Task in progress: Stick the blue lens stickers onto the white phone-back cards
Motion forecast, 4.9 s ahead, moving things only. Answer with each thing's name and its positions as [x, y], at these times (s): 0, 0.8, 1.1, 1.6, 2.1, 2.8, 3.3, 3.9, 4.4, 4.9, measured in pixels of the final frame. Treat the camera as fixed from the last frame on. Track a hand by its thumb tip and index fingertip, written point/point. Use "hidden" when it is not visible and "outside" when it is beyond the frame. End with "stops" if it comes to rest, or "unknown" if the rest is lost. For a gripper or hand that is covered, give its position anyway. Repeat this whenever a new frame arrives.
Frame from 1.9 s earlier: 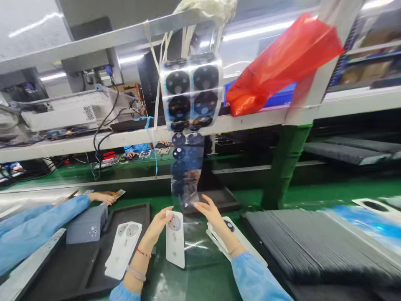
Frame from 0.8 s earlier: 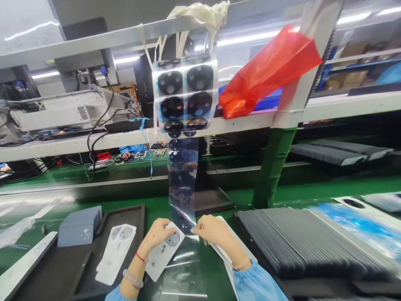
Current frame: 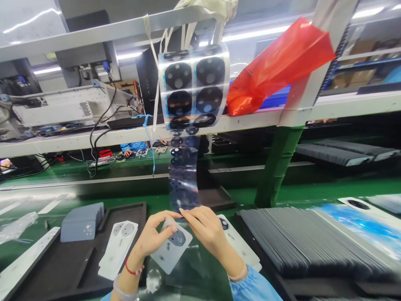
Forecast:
white phone-back card: [170, 248] [164, 237] [185, 243] [186, 242] [176, 241] [174, 242] [170, 240] [170, 239] [168, 238] [173, 239]
round blue lens sticker: [180, 217] [183, 226] [188, 225] [182, 225] stops
left hand: [178, 225]/[180, 222] [161, 202]/[164, 201] [174, 210]/[179, 215] [173, 212]/[180, 210] [173, 212]/[181, 211] [172, 214]/[181, 212] [172, 213]/[181, 212] [172, 213]/[181, 212] [172, 212]/[181, 212] [177, 220]/[177, 209]
right hand: [190, 215]/[179, 208] [183, 225]/[187, 227] [186, 219]/[190, 220] [181, 220]/[186, 225] [182, 220]/[185, 225] [182, 221]/[186, 226] [183, 221]/[186, 227] [182, 221]/[185, 226] [182, 221]/[185, 225] [183, 219]/[186, 216]

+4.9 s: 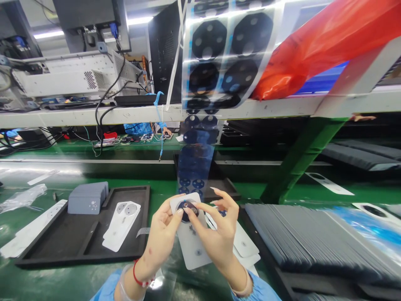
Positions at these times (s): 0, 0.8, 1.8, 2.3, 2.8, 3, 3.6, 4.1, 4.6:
white phone-back card: [193, 232] [200, 243] [199, 238] hidden [241, 238] [271, 243] stops
white phone-back card: [122, 227] [122, 227] [122, 227] [122, 227] [127, 220] [128, 215] [172, 215] [179, 209] [172, 202]
round blue lens sticker: [187, 211] [193, 214] [191, 211] [202, 198] [224, 219] stops
round blue lens sticker: hidden hidden hidden hidden hidden hidden [193, 211] [192, 202] [188, 215]
left hand: [183, 206]/[184, 196] [192, 212]/[188, 198] [183, 203]/[183, 196] [157, 196]/[154, 186] [130, 210]/[125, 205] [132, 205]/[129, 203] [176, 199]/[176, 204] [176, 191]/[177, 194] [169, 186]/[169, 189]
right hand: [189, 206]/[194, 203] [195, 210]/[187, 193] [189, 217]/[186, 192] [210, 205]/[205, 196] [222, 202]/[224, 200] [212, 199]/[216, 185] [195, 198]/[194, 191] [191, 205]/[186, 199] [190, 212]/[187, 218]

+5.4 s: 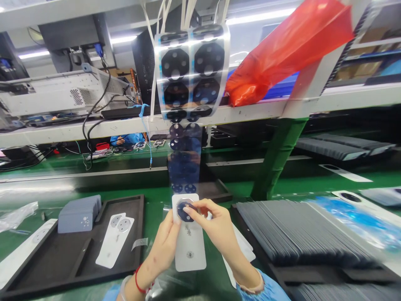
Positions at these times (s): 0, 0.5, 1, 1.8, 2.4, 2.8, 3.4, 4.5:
white phone-back card: [189, 233] [187, 238] [187, 238] [185, 238] [183, 239] [184, 245] [180, 246] [227, 224]
white phone-back card: [116, 242] [116, 242] [116, 242] [116, 242] [116, 242] [116, 242] [116, 242] [123, 235]
round blue lens sticker: [186, 211] [186, 212] [185, 213] [185, 213] [181, 213] [185, 218] [183, 217] [218, 206]
left hand: [181, 214]/[188, 206] [180, 215]/[186, 209] [180, 217]/[185, 206] [179, 217]/[186, 208] [181, 218]/[182, 211] [187, 222]/[185, 213] [179, 219]/[181, 212] [129, 220]/[121, 217]
right hand: [187, 209]/[189, 211] [187, 211]/[190, 213] [186, 210]/[189, 212] [185, 211]/[188, 213] [183, 213]/[203, 188] [189, 205]/[186, 209] [187, 210]/[181, 200] [221, 205]/[220, 204]

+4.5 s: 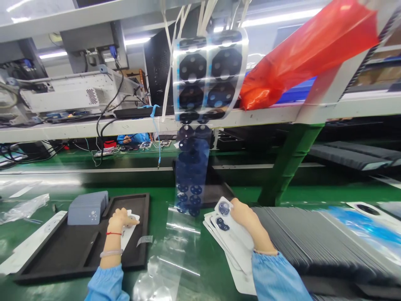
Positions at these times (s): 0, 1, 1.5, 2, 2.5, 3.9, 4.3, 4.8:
white phone-back card: [235, 226] [241, 243] stops
white phone-back card: [128, 230] [156, 219] [175, 233] [179, 229] [171, 232] [194, 237] stops
round blue lens sticker: [224, 208] [221, 213] [220, 216] stops
roll of lens stickers with clear backing strip: [196, 125] [196, 126] [198, 126] [193, 125] [188, 128] [195, 126] stops
left hand: [135, 216]/[127, 213] [161, 194]/[160, 205] [176, 201]/[180, 206] [176, 201]/[178, 207] [170, 197]/[172, 205] [184, 207]/[191, 206] stops
right hand: [227, 208]/[226, 206] [199, 196]/[202, 197] [184, 217]/[178, 202] [192, 211]/[181, 216] [189, 218]/[177, 220] [191, 208]/[194, 213] stops

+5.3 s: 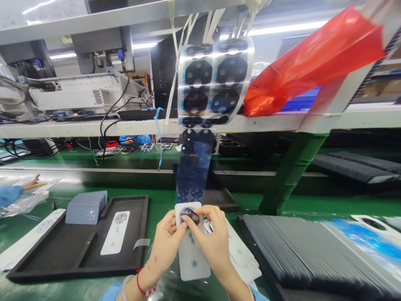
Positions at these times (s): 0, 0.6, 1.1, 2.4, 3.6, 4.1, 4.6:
white phone-back card: [192, 242] hidden hidden [229, 237] [235, 244] stops
white phone-back card: [115, 232] [115, 232] [115, 232] [121, 229] [119, 227] [148, 212] [155, 212]
round blue lens sticker: [189, 217] [191, 220] [190, 218] [223, 221] stops
left hand: [190, 218]/[190, 211] [194, 222]/[188, 215] [186, 214]/[186, 216] [130, 217]/[121, 213] [121, 213]/[114, 211] [151, 196]/[151, 201] unknown
right hand: [188, 214]/[194, 217] [194, 207]/[189, 215] [182, 218]/[186, 212] [222, 234]/[226, 209] [189, 218]/[189, 209] [187, 213]/[186, 204] [187, 212]/[180, 212]

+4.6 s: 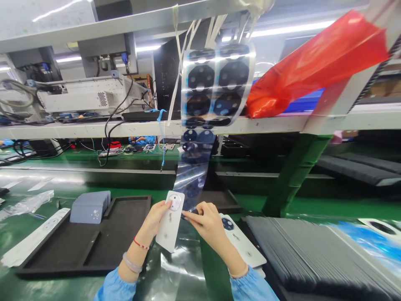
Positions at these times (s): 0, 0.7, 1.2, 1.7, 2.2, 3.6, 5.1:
white phone-back card: [159, 212] [173, 213] [189, 233] [192, 237] stops
round blue lens sticker: [190, 214] [199, 207] [190, 213] [190, 216] stops
right hand: [189, 212]/[182, 212] [197, 209]/[202, 209] [192, 213]/[198, 212] [191, 214]/[198, 216] stops

